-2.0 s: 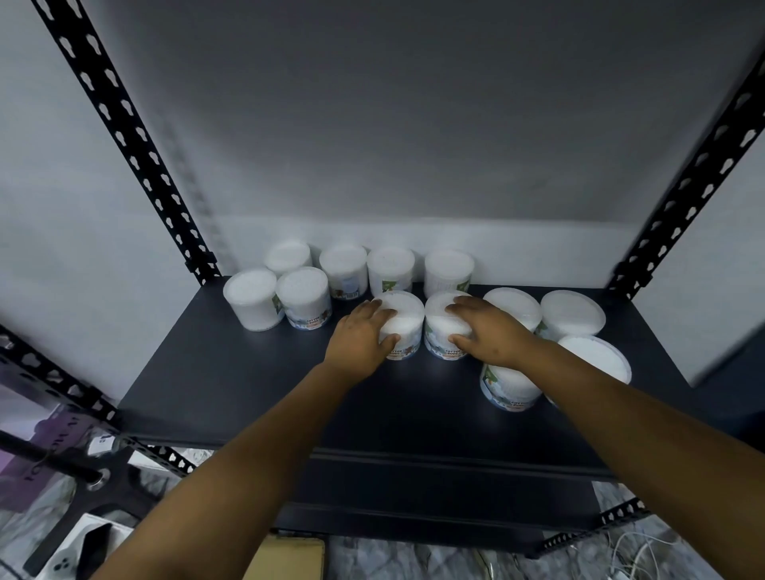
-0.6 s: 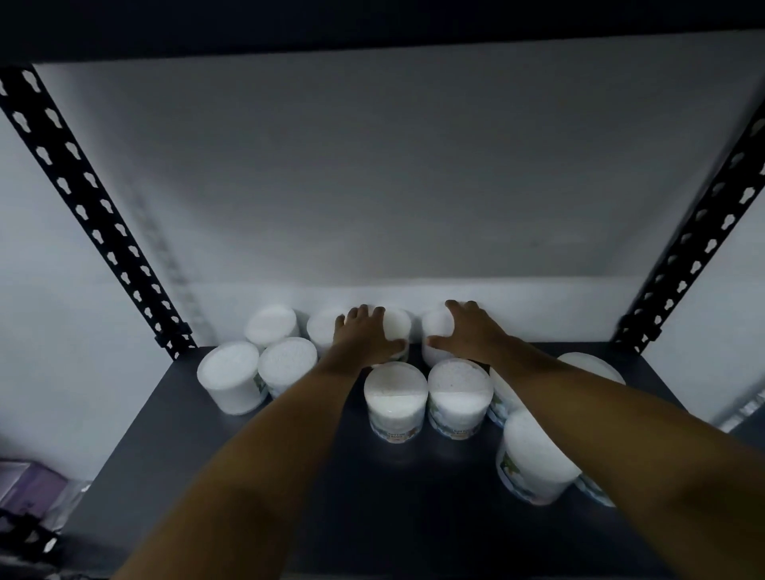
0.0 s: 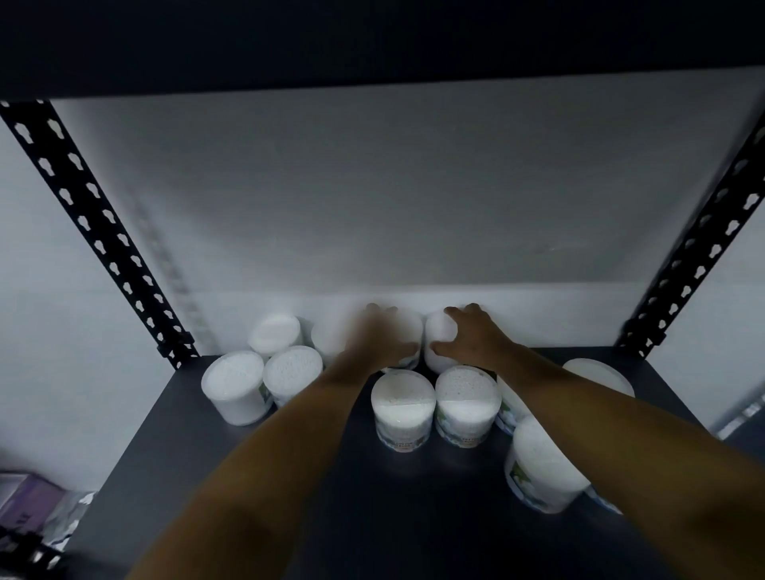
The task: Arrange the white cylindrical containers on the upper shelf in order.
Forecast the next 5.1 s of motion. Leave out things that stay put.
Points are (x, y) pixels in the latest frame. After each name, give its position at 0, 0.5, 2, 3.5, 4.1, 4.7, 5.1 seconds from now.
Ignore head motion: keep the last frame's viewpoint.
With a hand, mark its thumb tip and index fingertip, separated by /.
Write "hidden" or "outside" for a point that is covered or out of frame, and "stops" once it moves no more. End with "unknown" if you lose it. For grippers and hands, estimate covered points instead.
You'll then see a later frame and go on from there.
white cylindrical container: (399, 337) (391, 318) (408, 490) stops
white cylindrical container: (447, 338) (443, 315) (478, 496) (477, 487) stops
left hand: (414, 344)/(392, 308) (409, 321)/(380, 276) (431, 493)/(389, 425) (415, 508)/(388, 454) (403, 507)/(392, 465) (409, 506)/(394, 467) (409, 504)/(392, 464)
right hand: (430, 349)/(448, 310) (424, 322)/(445, 278) (456, 502)/(467, 423) (489, 513)/(483, 442) (496, 516)/(491, 465) (493, 515)/(489, 463) (490, 512)/(485, 458)

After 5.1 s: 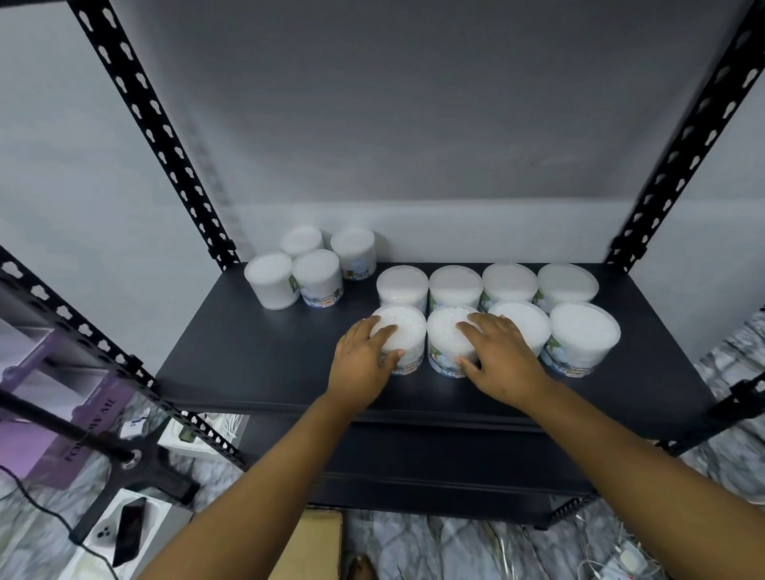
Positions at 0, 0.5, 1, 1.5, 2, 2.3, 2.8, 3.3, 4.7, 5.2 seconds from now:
white cylindrical container: (453, 341) (454, 341) (455, 341) (456, 341) (455, 341) (455, 340) (456, 340) (451, 325) stops
white cylindrical container: (273, 281) (273, 281) (273, 281) (273, 281) (273, 281) (273, 281) (273, 281) (273, 281) (272, 280) (290, 293)
white cylindrical container: (318, 279) (318, 279) (318, 279) (318, 279) (318, 279) (318, 279) (318, 279) (318, 279) (313, 281) (335, 293)
left hand: (399, 351)/(389, 327) (398, 349)/(391, 322) (401, 350)/(388, 318) (399, 352)/(388, 324) (395, 351)/(388, 328) (393, 350)/(391, 328) (394, 351)/(390, 328) (376, 321)/(365, 295) (278, 287)/(267, 259) (296, 298)/(282, 267)
right hand: (461, 360)/(462, 325) (464, 361)/(468, 331) (462, 360)/(466, 325) (459, 358)/(460, 322) (459, 358)/(462, 324) (459, 357)/(463, 324) (460, 359)/(463, 329) (418, 324)/(431, 295) (296, 289)/(306, 252) (314, 302)/(330, 266)

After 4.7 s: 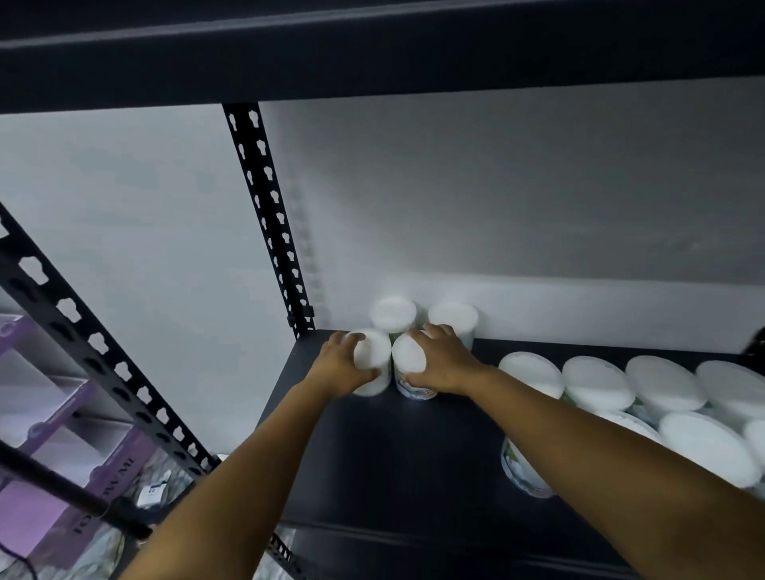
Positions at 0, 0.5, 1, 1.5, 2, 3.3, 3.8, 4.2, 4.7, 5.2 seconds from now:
white cylindrical container: (368, 361) (394, 380) (410, 386) stops
white cylindrical container: (415, 365) (445, 383) (461, 389) (462, 389) stops
left hand: (380, 372)/(362, 336) (406, 389)/(384, 348) (422, 397)/(399, 354) (424, 392)/(402, 359) (421, 392)/(403, 361) (408, 400)/(407, 370) (415, 398)/(405, 367) (410, 399)/(407, 367) (413, 399)/(406, 369) (419, 356)/(404, 338)
right hand: (403, 377)/(409, 330) (430, 397)/(441, 350) (441, 400)/(461, 355) (460, 406)/(457, 360) (460, 409)/(460, 369) (462, 405)/(459, 367) (462, 405)/(459, 366) (462, 405)/(459, 368) (461, 405)/(459, 368) (445, 359)/(456, 329)

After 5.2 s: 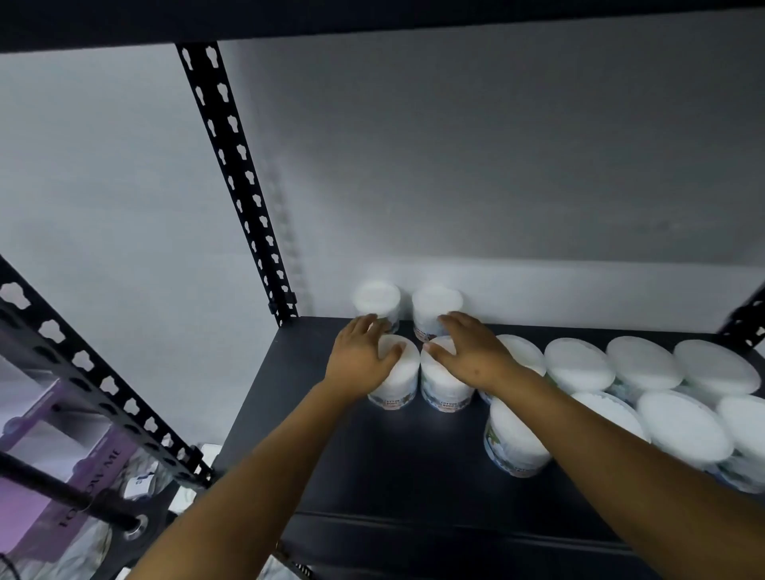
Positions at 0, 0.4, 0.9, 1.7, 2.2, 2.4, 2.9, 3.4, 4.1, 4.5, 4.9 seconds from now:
white cylindrical container: (378, 305) (382, 303) (380, 308) (379, 280) (381, 354) (376, 390) (367, 440) (378, 443) (385, 438) stops
white cylindrical container: (438, 310) (431, 309) (426, 313) (434, 284) (448, 366) (445, 400) (436, 446) (443, 451) (448, 444) (448, 439) (448, 437)
left hand: (402, 341)/(387, 322) (403, 311)/(384, 288) (392, 313)/(372, 284) (394, 281)/(365, 240) (398, 361)/(362, 307) (395, 393)/(354, 337) (390, 445)/(355, 389) (403, 453)/(367, 396) (403, 442)/(372, 397) stops
right hand: (428, 343)/(439, 313) (415, 315)/(438, 285) (408, 320)/(431, 286) (417, 293)/(436, 244) (432, 385)/(439, 317) (430, 421)/(435, 345) (422, 471)/(422, 394) (432, 478)/(438, 407) (437, 458)/(448, 408) (437, 453)/(448, 405) (438, 450)/(446, 403)

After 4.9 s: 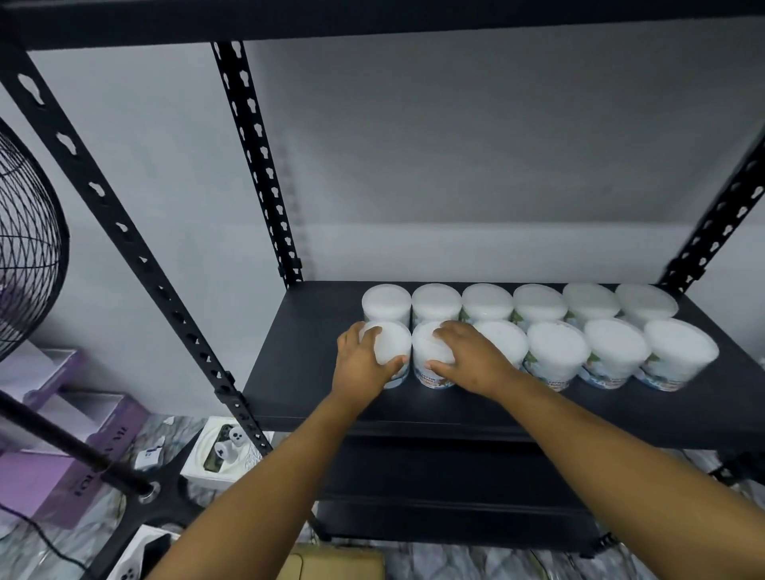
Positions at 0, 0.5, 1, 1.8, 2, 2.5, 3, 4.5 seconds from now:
left hand: (403, 357)/(375, 328) (398, 359)/(378, 334) (393, 363)/(366, 329) (385, 363)/(374, 337) (380, 366)/(375, 339) (383, 361)/(376, 338) (378, 361)/(377, 340) (385, 358)/(374, 331)

